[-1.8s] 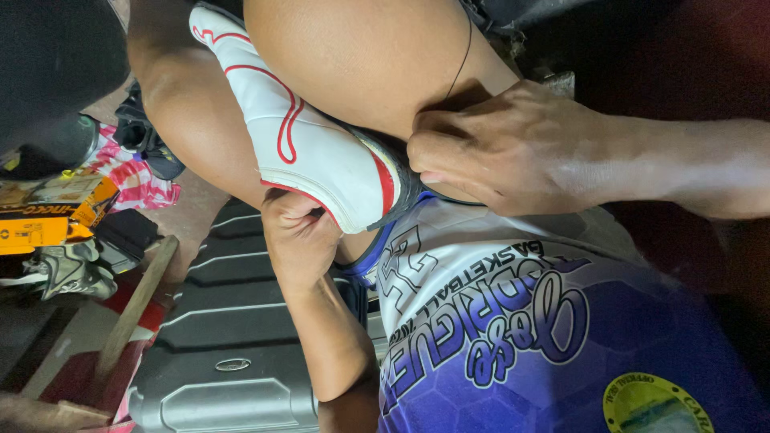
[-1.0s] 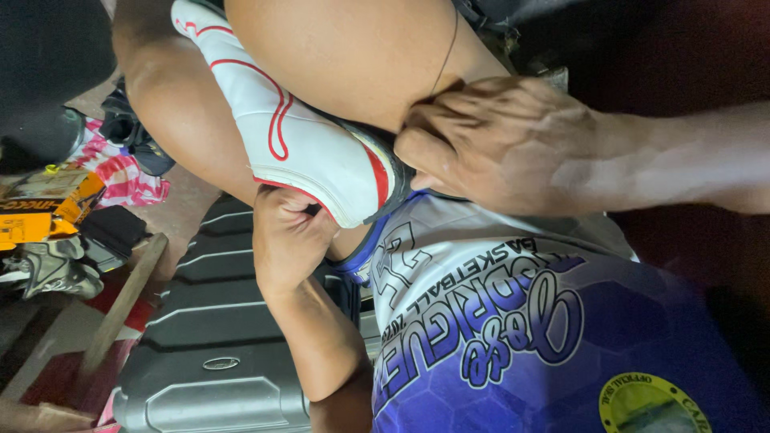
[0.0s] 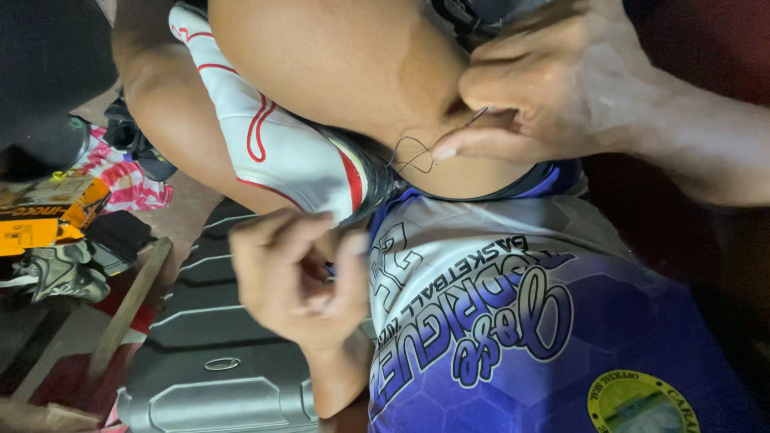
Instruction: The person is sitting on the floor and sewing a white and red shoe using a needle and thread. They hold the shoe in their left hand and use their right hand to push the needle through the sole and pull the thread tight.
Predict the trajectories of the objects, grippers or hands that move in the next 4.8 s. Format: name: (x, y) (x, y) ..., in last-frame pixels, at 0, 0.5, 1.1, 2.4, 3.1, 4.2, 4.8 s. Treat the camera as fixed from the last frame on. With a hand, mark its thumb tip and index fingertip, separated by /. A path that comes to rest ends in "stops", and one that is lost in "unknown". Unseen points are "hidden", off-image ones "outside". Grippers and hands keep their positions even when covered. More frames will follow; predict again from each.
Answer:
white and red shoe: (277, 138) (277, 138) (277, 138) (277, 138) (277, 138) (280, 123) (277, 124)
wooden-handled sewing awl: (478, 117) (502, 120) (539, 124) hidden (458, 152) (433, 136) (428, 144)
black thread: (413, 154) (463, 82) (458, 185) (427, 88) (398, 66) (370, 52) (375, 55)
left hand: (356, 227)/(323, 220) (375, 182)/(363, 180) (406, 200)/(393, 132) (417, 198)/(277, 104) (268, 213)/(270, 201) (197, 247)/(243, 257) (248, 224)/(255, 260)
right hand: (444, 158)/(501, 105) (431, 243)/(470, 179) (499, 198)/(564, 164) (458, 169)/(424, 138) (444, 206)/(399, 133) (396, 210)/(373, 117) (389, 204)/(365, 129)

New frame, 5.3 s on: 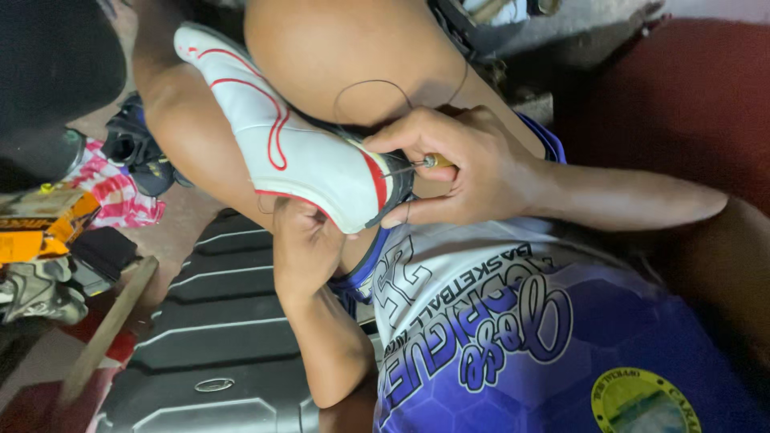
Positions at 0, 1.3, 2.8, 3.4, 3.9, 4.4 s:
white and red shoe: (294, 142) (290, 140) (266, 133) (269, 136) (286, 120) (284, 116)
wooden-handled sewing awl: (428, 161) (515, 100) hidden (368, 205) (382, 166) (369, 172)
black thread: (371, 82) (445, 147) (450, 110) stops
left hand: (358, 199)/(358, 204) (335, 213)/(337, 193) (315, 226)/(287, 160) (324, 225)/(285, 161) (360, 174)/(327, 150) (357, 163)/(342, 160)
right hand: (397, 224)/(375, 145) (495, 127)/(503, 157) (481, 161)/(458, 143) (426, 207)/(379, 199) (419, 185)/(395, 166) (387, 180)/(394, 171)

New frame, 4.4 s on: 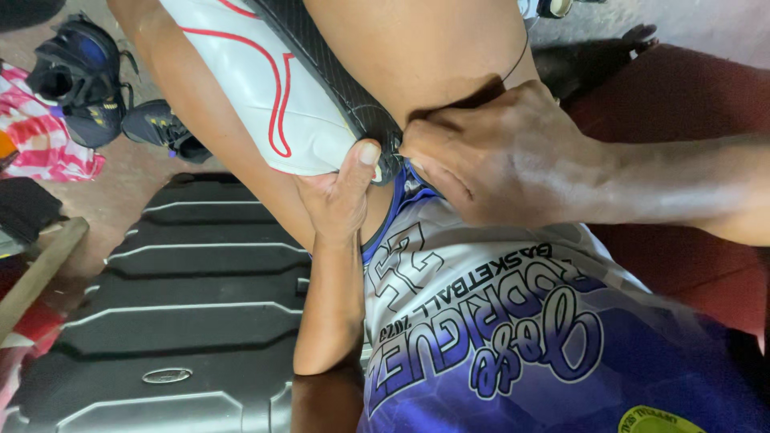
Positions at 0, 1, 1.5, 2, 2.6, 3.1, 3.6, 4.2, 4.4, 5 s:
white and red shoe: (295, 78) (336, 86) (342, 90) (342, 96) (334, 106) (327, 108) (333, 108) (327, 101) (320, 99) (365, 69)
wooden-handled sewing awl: (401, 153) (500, 116) (502, 122) (501, 122) hidden hidden hidden (452, 144) (494, 111) (523, 118)
black thread: (520, 58) (310, 196) hidden hidden (252, 167) (255, 160) (262, 155) (261, 155) (457, 131) (483, 128)
left hand: (372, 143)/(354, 137) (266, 196)/(276, 174) (326, 175)/(338, 172) (328, 184)/(340, 185) (359, 170)/(359, 184) (356, 171)/(359, 176) (355, 177)/(360, 175) (364, 184)/(366, 179) (355, 182)/(361, 178) (480, 170)/(464, 138)
right hand: (420, 163)/(430, 155) (467, 130)/(472, 122) (469, 137)/(470, 132) (466, 142)/(466, 131) (461, 157)/(453, 144) (469, 162)/(442, 147) (448, 191)/(445, 158) (460, 178)/(483, 128) (474, 147)/(546, 99) (489, 144)/(553, 116)

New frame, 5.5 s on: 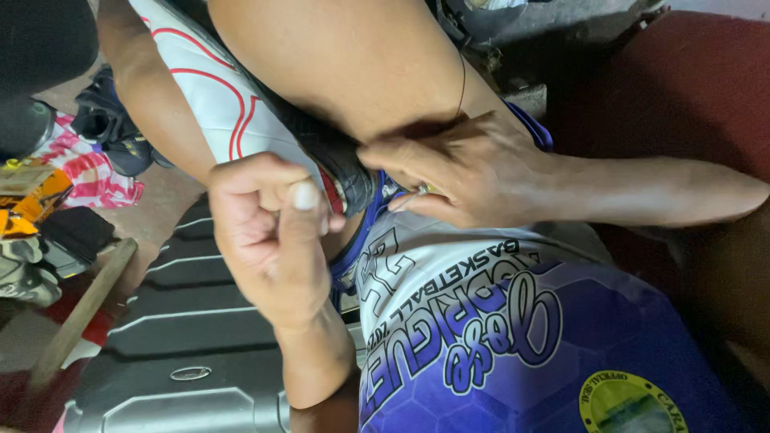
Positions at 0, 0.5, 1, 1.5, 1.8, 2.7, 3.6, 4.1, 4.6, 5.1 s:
white and red shoe: (243, 114) (243, 114) (243, 114) (243, 114) (243, 114) (267, 127) (256, 158) (240, 129) (218, 146) (228, 140)
wooden-handled sewing awl: (421, 189) (449, 162) (426, 173) (407, 182) (453, 131) (454, 147) (427, 173) (438, 153) (412, 165) (399, 175)
black thread: (462, 84) (374, 201) (415, 98) (413, 86) (411, 144) (401, 99) (426, 78) (441, 63) (422, 69) (435, 64)
left hand: (313, 177)/(299, 175) (418, 203)/(361, 103) (415, 203)/(319, 100) (391, 197)/(331, 111) (287, 213)/(263, 210) (328, 186)/(314, 171) (375, 199)/(360, 181) (252, 241)/(267, 284) (306, 218)/(305, 210) (348, 190)/(338, 176)
right hand: (401, 215)/(382, 159) (415, 188)/(416, 172) (480, 135)/(461, 111) (426, 180)/(392, 153) (461, 131)/(427, 102) (452, 188)/(416, 130) (391, 224)/(363, 148) (389, 207)/(363, 152) (378, 218)/(345, 160) (379, 230)/(332, 128)

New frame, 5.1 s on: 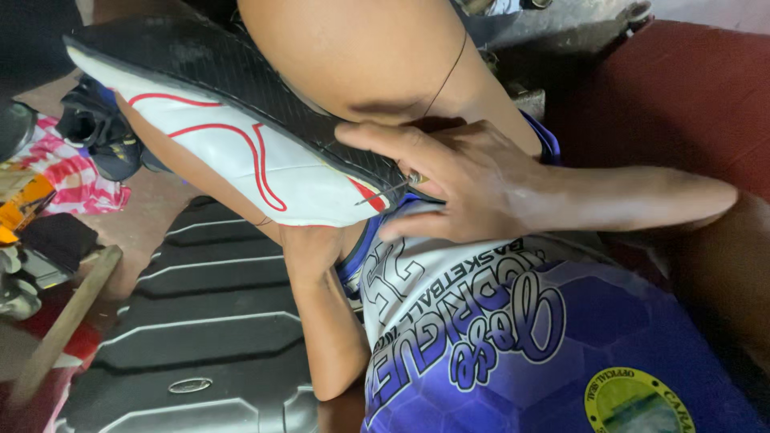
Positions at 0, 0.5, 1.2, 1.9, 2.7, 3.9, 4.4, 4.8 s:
white and red shoe: (247, 138) (255, 130) (282, 128) (252, 117) (241, 138) (245, 124) (267, 138) (295, 133)
wooden-handled sewing awl: (411, 179) (421, 165) (442, 148) (402, 182) (360, 218) hidden (423, 156) (444, 130)
black thread: (448, 75) (456, 70) (465, 78) (463, 82) (460, 87) (460, 87) (328, 167) (248, 216)
left hand: (350, 193)/(340, 179) (334, 189)/(310, 173) (354, 211)/(358, 186) (348, 201)/(318, 166) (324, 236)/(279, 143) (348, 180)/(318, 146) (265, 218)/(283, 206) (347, 210)/(324, 204)
right hand: (388, 233)/(350, 131) (408, 217)/(387, 133) (409, 169)/(440, 174) (478, 119)/(458, 136) (423, 224)/(378, 214) (381, 183)/(381, 170) (396, 160)/(397, 158) (409, 152)/(417, 143)

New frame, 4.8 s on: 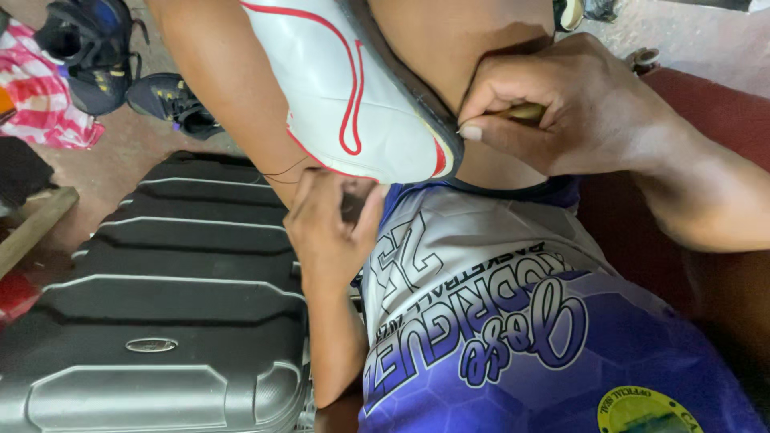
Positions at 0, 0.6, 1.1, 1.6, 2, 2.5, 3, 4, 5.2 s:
white and red shoe: (355, 90) (356, 96) (345, 101) (342, 100) (336, 96) (395, 49) (395, 49) (395, 49) (350, 65)
wooden-handled sewing awl: (511, 113) (498, 132) (499, 124) (500, 117) (501, 112) (533, 121) (493, 165) hidden (460, 147)
black thread: (279, 174) (547, 43) (531, 62) (517, 59) (462, 131) (463, 136) (571, 62) (497, 85) (478, 63)
left hand: (378, 187)/(357, 177) (346, 158)/(358, 161) (353, 170)/(363, 176) (364, 171)/(371, 162) (360, 170)/(374, 168) (465, 178)/(440, 144) (408, 142)/(397, 141) (482, 183)/(457, 39) (353, 168)/(347, 158)
right hand: (469, 131)/(478, 123) (472, 148)/(469, 141) (463, 158)/(464, 140) (466, 160)/(465, 138) (474, 136)/(536, 99) (499, 144)/(563, 118) (458, 200)/(448, 123) (545, 108)/(536, 83) (423, 201)/(428, 97)

